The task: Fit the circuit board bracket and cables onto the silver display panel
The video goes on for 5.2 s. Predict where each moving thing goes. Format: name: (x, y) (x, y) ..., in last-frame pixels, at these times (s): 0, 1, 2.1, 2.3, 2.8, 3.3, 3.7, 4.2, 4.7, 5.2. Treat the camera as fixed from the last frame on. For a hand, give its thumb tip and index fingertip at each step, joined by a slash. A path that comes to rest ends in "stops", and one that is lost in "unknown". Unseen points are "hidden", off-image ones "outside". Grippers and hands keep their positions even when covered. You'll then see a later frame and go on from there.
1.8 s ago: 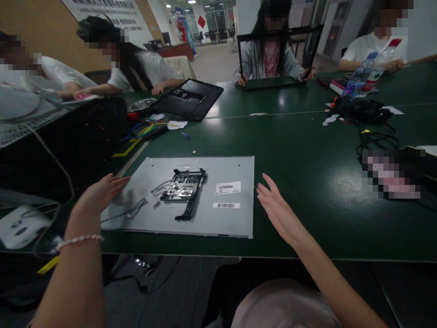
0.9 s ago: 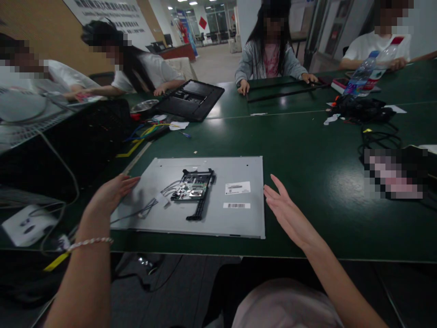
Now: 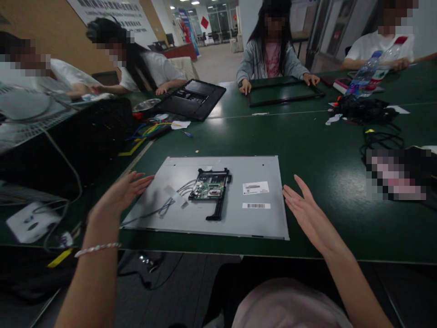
left hand: (137, 176)/(145, 175) (149, 177)/(157, 175) (155, 183)/(162, 176) (156, 182)/(163, 177) (155, 181)/(161, 177) (156, 183)/(161, 178) (158, 184)/(162, 178) (160, 184)/(162, 178) (162, 184)/(162, 177) (167, 184)/(166, 177)
right hand: (292, 197)/(297, 177) (297, 202)/(312, 180) (300, 202)/(314, 183) (300, 203)/(314, 184) (339, 207)/(356, 194) (311, 205)/(319, 190) (330, 206)/(340, 194) (302, 207)/(319, 186) (341, 209)/(351, 199) (325, 207)/(332, 192)

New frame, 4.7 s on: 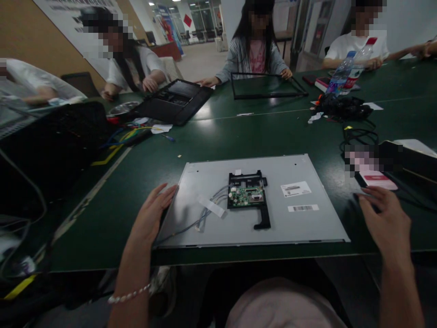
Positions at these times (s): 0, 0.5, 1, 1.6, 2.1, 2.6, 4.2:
silver display panel: (249, 199) (249, 199) (249, 199) (253, 200) (251, 201) (222, 200) (190, 202)
black circuit board bracket with cables: (247, 193) (247, 193) (247, 193) (251, 195) (248, 195) (220, 193) (148, 187)
left hand: (171, 191)/(169, 184) (177, 190)/(173, 184) (250, 214)/(252, 202) (252, 214)/(247, 194) (263, 223)/(257, 203) (242, 218)/(235, 201) (163, 190)/(157, 186)
right hand: (361, 198)/(368, 188) (347, 198)/(350, 183) (326, 201)/(323, 187) (319, 206)/(310, 192) (311, 209)/(307, 192) (277, 219)/(272, 197) (253, 230)/(247, 208)

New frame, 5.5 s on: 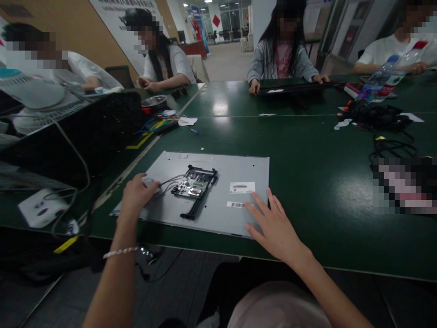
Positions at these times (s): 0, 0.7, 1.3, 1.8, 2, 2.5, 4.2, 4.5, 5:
black circuit board bracket with cables: (195, 185) (195, 185) (195, 185) (195, 185) (195, 185) (195, 185) (195, 185) (194, 186) (180, 181)
long white tape strip: (150, 183) (135, 175) stops
small white tape piece: hidden hidden (183, 159) (187, 158) hidden hidden hidden (148, 166) (148, 166)
left hand: (159, 182)/(147, 177) (140, 168)/(136, 160) (185, 156)/(181, 154) (189, 153)/(182, 153) (181, 154)/(177, 154) (150, 156)/(149, 158) unknown
right hand: (248, 226)/(245, 205) (244, 227)/(241, 206) (247, 226)/(244, 205) (248, 225)/(246, 205) (250, 224)/(246, 204) (247, 226)/(243, 205) (276, 199)/(275, 179) (274, 199)/(276, 179) (272, 200)/(274, 179)

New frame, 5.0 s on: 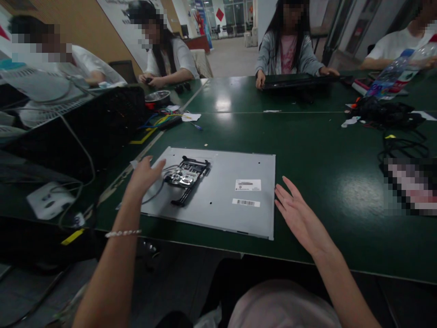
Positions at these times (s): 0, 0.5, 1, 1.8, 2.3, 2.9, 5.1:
silver display panel: (207, 189) (207, 189) (216, 190) (265, 194) (268, 196) (282, 200) (303, 203)
black circuit board bracket with cables: (186, 176) (188, 175) (282, 183) stops
left hand: (167, 160)/(155, 159) (176, 162)/(157, 158) (184, 169)/(166, 158) (179, 159)/(179, 163) unknown
right hand: (285, 197)/(286, 176) (288, 196)/(287, 175) (309, 197)/(301, 177) (362, 202)/(353, 181) (365, 207)/(376, 182) (379, 205)/(390, 184) unknown

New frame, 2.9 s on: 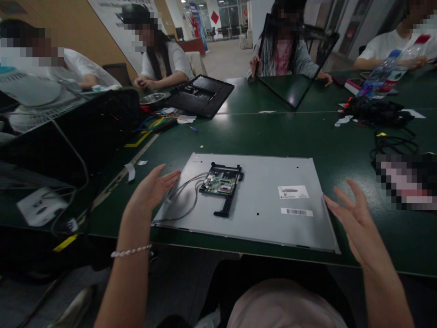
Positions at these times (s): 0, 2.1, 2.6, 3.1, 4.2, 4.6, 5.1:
silver display panel: (247, 199) (274, 201) (278, 200) stops
black circuit board bracket with cables: (221, 183) (221, 183) (221, 183) (221, 183) (253, 190) (268, 190) (271, 189)
left hand: (167, 169)/(170, 165) (187, 173)/(186, 167) (193, 171)/(191, 165) (220, 184)/(214, 164) (254, 201)/(255, 175) (264, 203)/(262, 175) (266, 203)/(263, 175)

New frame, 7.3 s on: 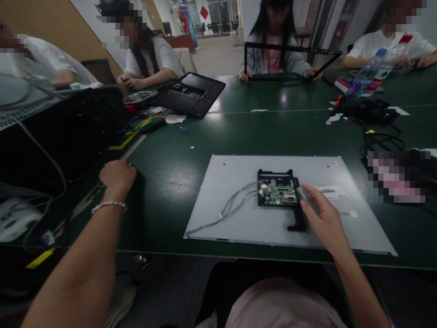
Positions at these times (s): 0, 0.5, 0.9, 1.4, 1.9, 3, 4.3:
long white tape strip: (116, 180) (116, 180) (116, 180) (116, 180) (116, 180) (116, 180) (109, 185)
small white tape piece: (130, 165) (181, 161) (223, 157) (271, 170) (272, 171) (265, 172) (265, 172)
left hand: (136, 163)/(135, 174) (143, 157)/(142, 160) (223, 159)/(224, 159) (269, 174)/(268, 179) (269, 176)/(270, 179) (157, 164)/(154, 158) (119, 189)/(109, 193)
right hand: (304, 203)/(302, 188) (304, 202)/(301, 187) (303, 203)/(300, 188) (309, 207)/(304, 189) (308, 208)/(304, 190) (305, 209)/(305, 190) (297, 212)/(296, 192)

